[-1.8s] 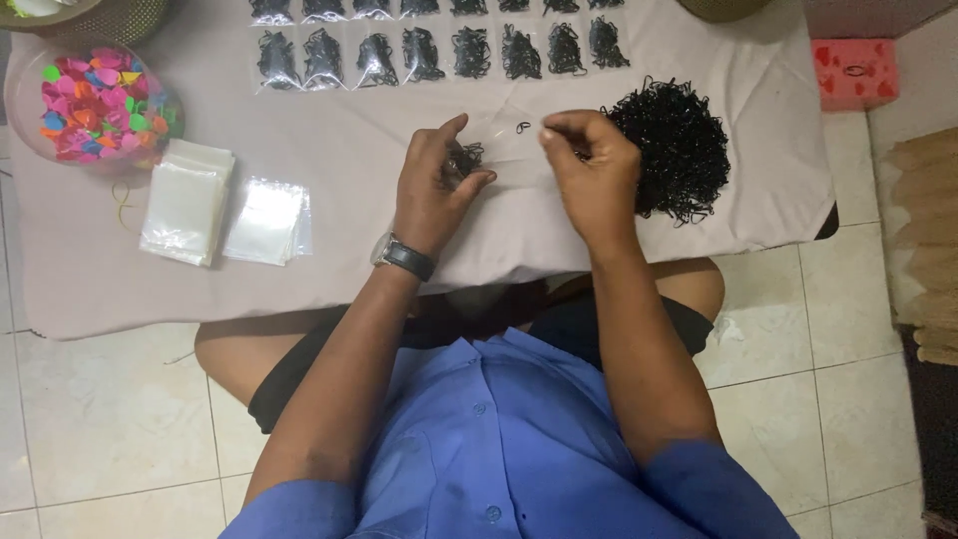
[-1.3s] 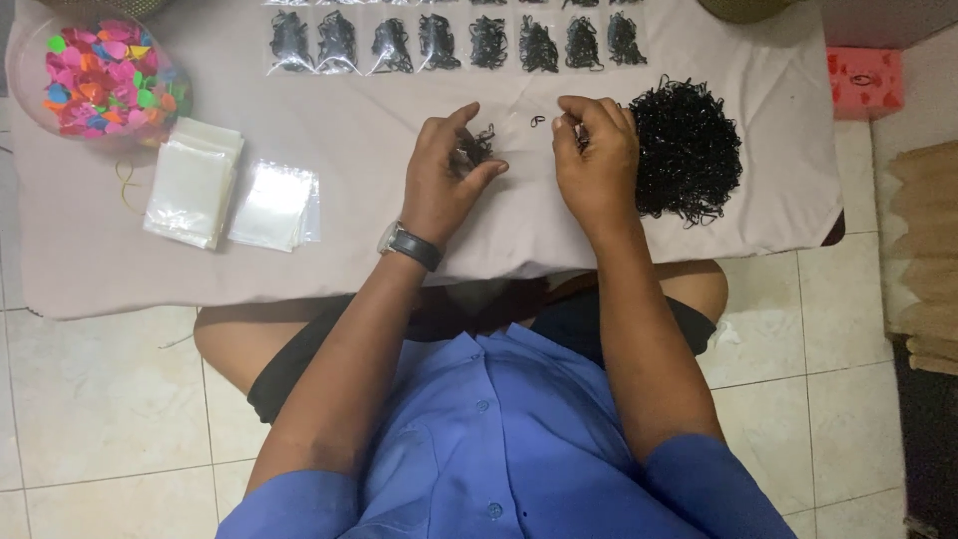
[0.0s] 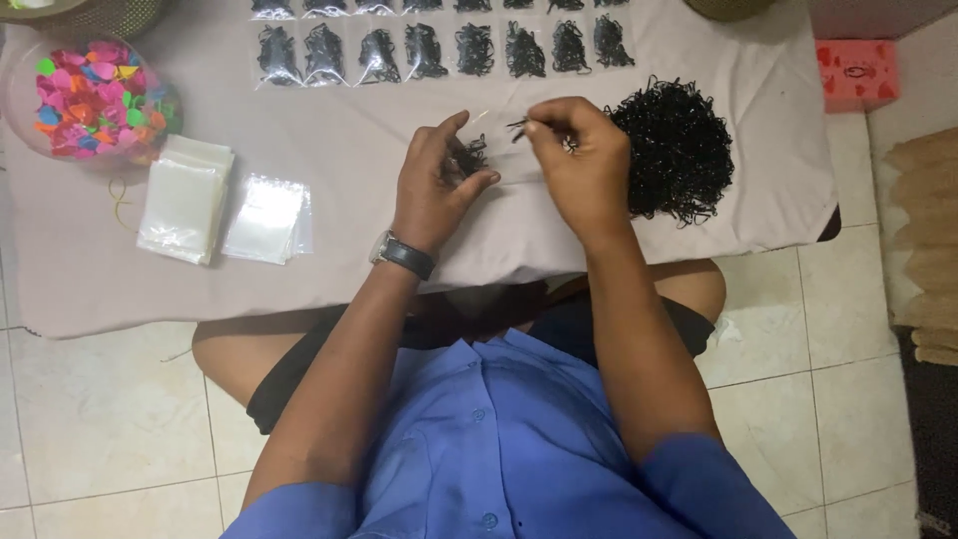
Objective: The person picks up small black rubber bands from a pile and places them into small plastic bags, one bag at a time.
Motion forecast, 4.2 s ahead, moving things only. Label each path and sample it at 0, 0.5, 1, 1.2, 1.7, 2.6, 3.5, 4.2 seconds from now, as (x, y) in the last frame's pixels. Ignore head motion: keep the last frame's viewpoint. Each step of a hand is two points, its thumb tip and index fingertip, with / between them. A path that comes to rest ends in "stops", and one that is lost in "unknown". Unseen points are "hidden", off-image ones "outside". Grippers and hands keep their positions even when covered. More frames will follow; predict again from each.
small clear plastic bag of black rubber bands: (470, 156) (468, 154) (466, 151) (468, 150) (472, 153) (470, 151) (470, 152) (485, 170)
small black rubber band: (519, 129) (492, 133) hidden hidden hidden hidden hidden hidden
left hand: (496, 172)/(463, 112) (495, 177)/(464, 115) (491, 172)/(460, 112) (492, 171)/(462, 113) (496, 176)/(466, 114) (493, 173)/(460, 119) (482, 170)/(467, 133) (490, 188)/(487, 162)
right hand: (534, 128)/(531, 116) (502, 117)/(496, 109) (564, 122)/(565, 104) (591, 156)/(597, 141) (545, 121)/(542, 116) (510, 128)/(516, 101) (597, 161)/(598, 135) (511, 126)/(515, 103)

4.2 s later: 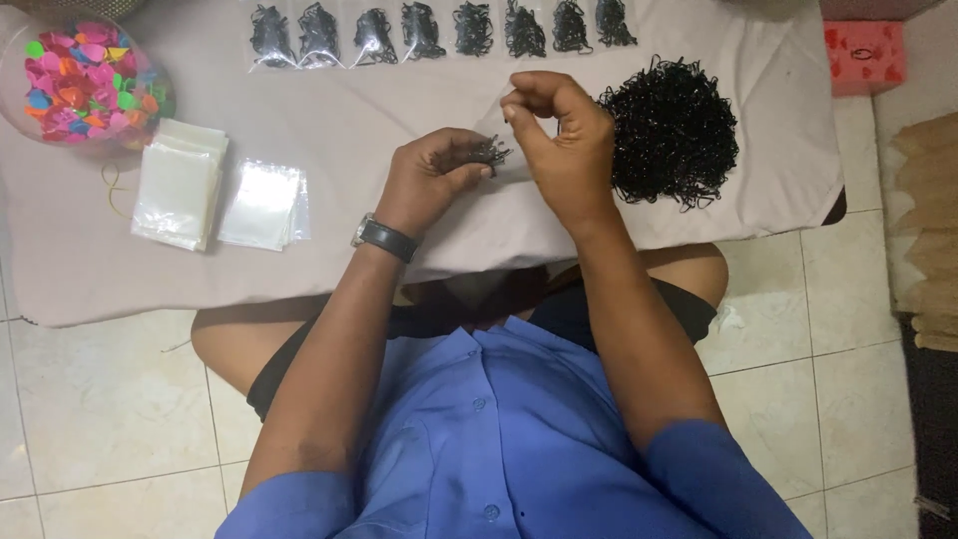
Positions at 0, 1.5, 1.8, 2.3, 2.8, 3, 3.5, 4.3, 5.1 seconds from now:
left hand: (490, 171)/(488, 144) (482, 166)/(478, 137) (481, 169)/(481, 142) (481, 165)/(479, 136) (484, 162)/(479, 143) (486, 160)/(480, 143) (478, 151)/(475, 147) (480, 157)/(472, 133) (480, 163)/(482, 147)
right hand: (511, 106)/(515, 81) (580, 129)/(580, 118) (517, 116)/(516, 105) (509, 112)/(507, 92) (489, 156)/(490, 146) (493, 156)/(492, 149) (491, 151)/(491, 156) (491, 167)/(498, 128) (490, 159)/(496, 138)

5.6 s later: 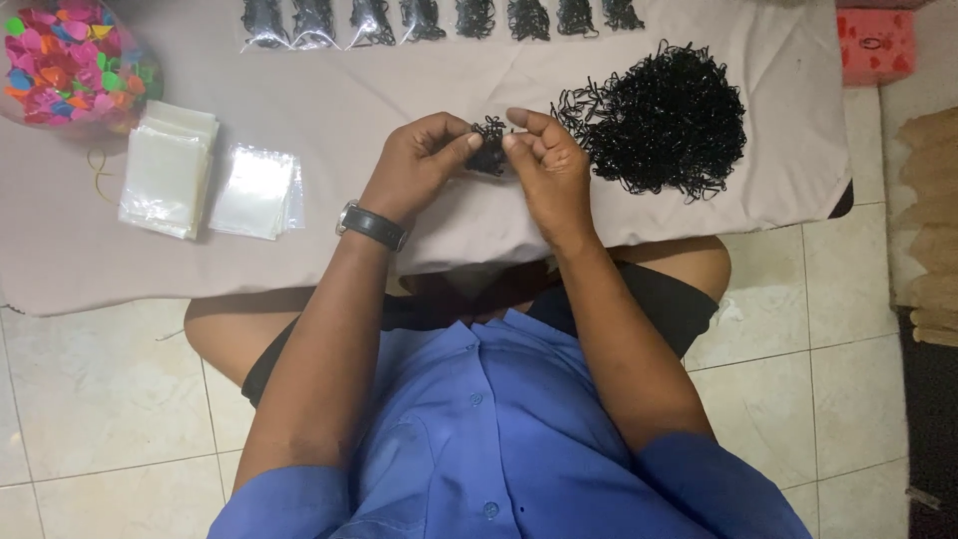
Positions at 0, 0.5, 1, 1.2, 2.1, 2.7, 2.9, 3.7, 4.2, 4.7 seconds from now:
small black rubber band: hidden hidden hidden hidden hidden hidden hidden hidden (530, 104) (489, 105)
left hand: (483, 140)/(484, 141) (481, 151)/(473, 121) (479, 145)/(467, 109) (477, 145)/(469, 109) (468, 134)/(459, 105) (468, 144)/(464, 105) (470, 147)/(464, 110) (473, 163)/(471, 108) stops
right hand: (504, 142)/(506, 114) (510, 138)/(509, 112) (501, 149)/(504, 115) (502, 149)/(506, 114) (493, 156)/(499, 122) (535, 136)/(536, 120) (568, 132)/(563, 115) (572, 128)/(571, 104) (539, 114)/(540, 103) (512, 111)/(500, 102)

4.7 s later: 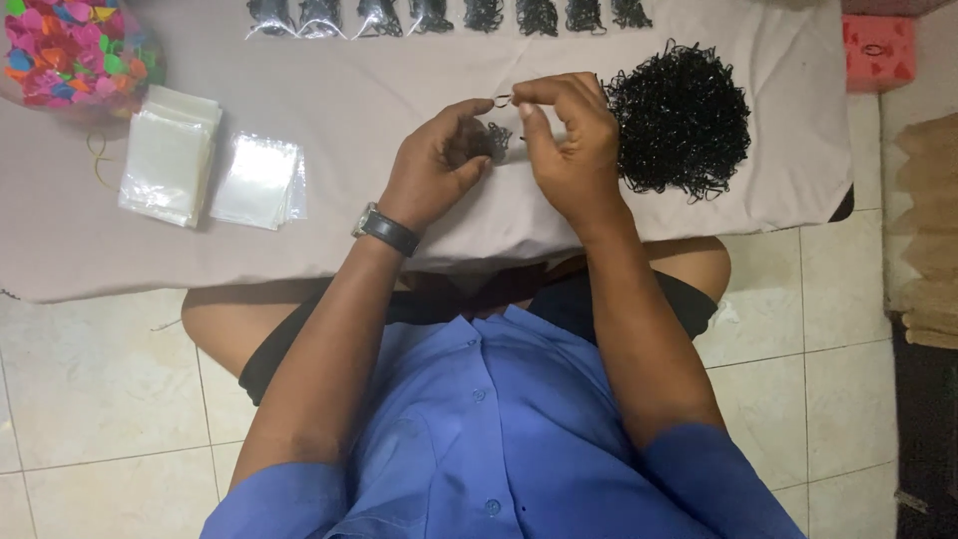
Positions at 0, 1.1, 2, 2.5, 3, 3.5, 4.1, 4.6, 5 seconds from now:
small clear plastic bag of black rubber bands: (488, 141) (472, 136) (491, 116) outside outside outside hidden hidden hidden
small clear plastic bag: (256, 180) (256, 180) (256, 180) (256, 180) (256, 180) (256, 180) (256, 180) (256, 180) (267, 160)
left hand: (483, 166)/(488, 106) (481, 142)/(469, 98) (474, 137)/(464, 99) (423, 112)/(427, 81) (426, 110)/(428, 83) (425, 108)/(427, 81) (426, 109)/(421, 83) (432, 132)/(433, 97) (303, 180)/(295, 158)
right hand: (525, 108)/(513, 98) (485, 152)/(490, 137) (510, 139)/(514, 118) outside outside outside (552, 132)/(559, 100) (551, 169)/(566, 139) (556, 166)/(572, 135)

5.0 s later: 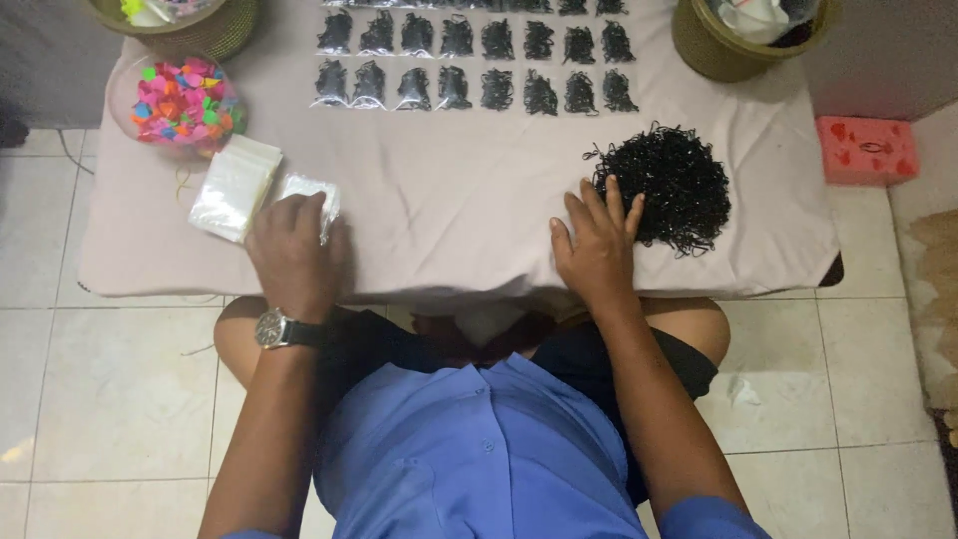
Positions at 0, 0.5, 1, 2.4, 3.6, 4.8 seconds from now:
small clear plastic bag: (307, 202) (304, 206) (254, 199) (480, 244) (520, 170) (475, 167)
left hand: (333, 216)/(329, 196) (312, 219)/(313, 210) (271, 207)/(269, 204) (475, 218)/(476, 223) (522, 171)/(530, 141) (491, 168)/(478, 125)
right hand: (552, 220)/(566, 195) (553, 219)/(572, 197) (552, 211)/(571, 174) (477, 232)/(480, 239) (533, 174)/(531, 165) (630, 191)/(635, 186)

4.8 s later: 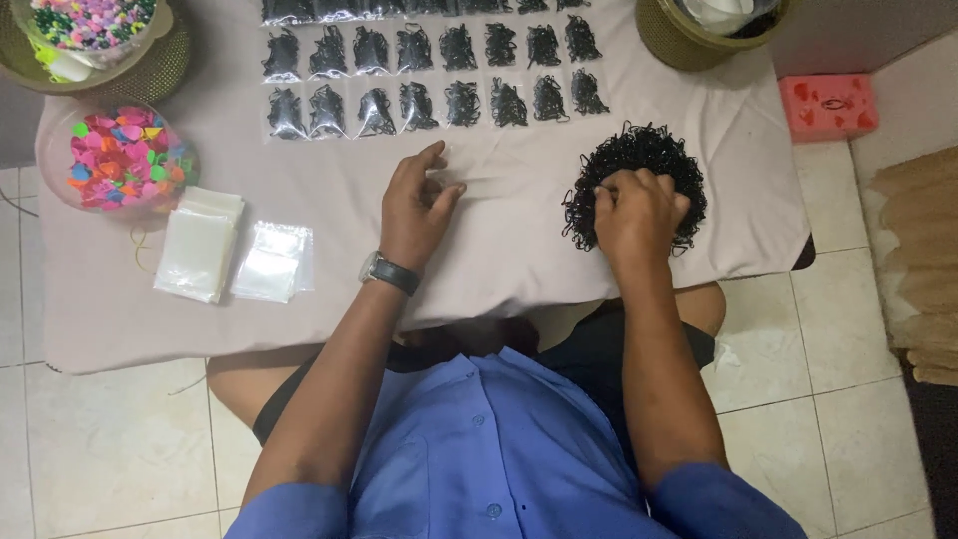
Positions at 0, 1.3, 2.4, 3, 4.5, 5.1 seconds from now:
left hand: (460, 183)/(441, 142) (473, 196)/(450, 152) stops
right hand: (604, 191)/(608, 186) (483, 159)/(475, 153) (611, 179)/(614, 172) (538, 157)/(544, 143) (476, 146)/(470, 136) (601, 180)/(604, 174)

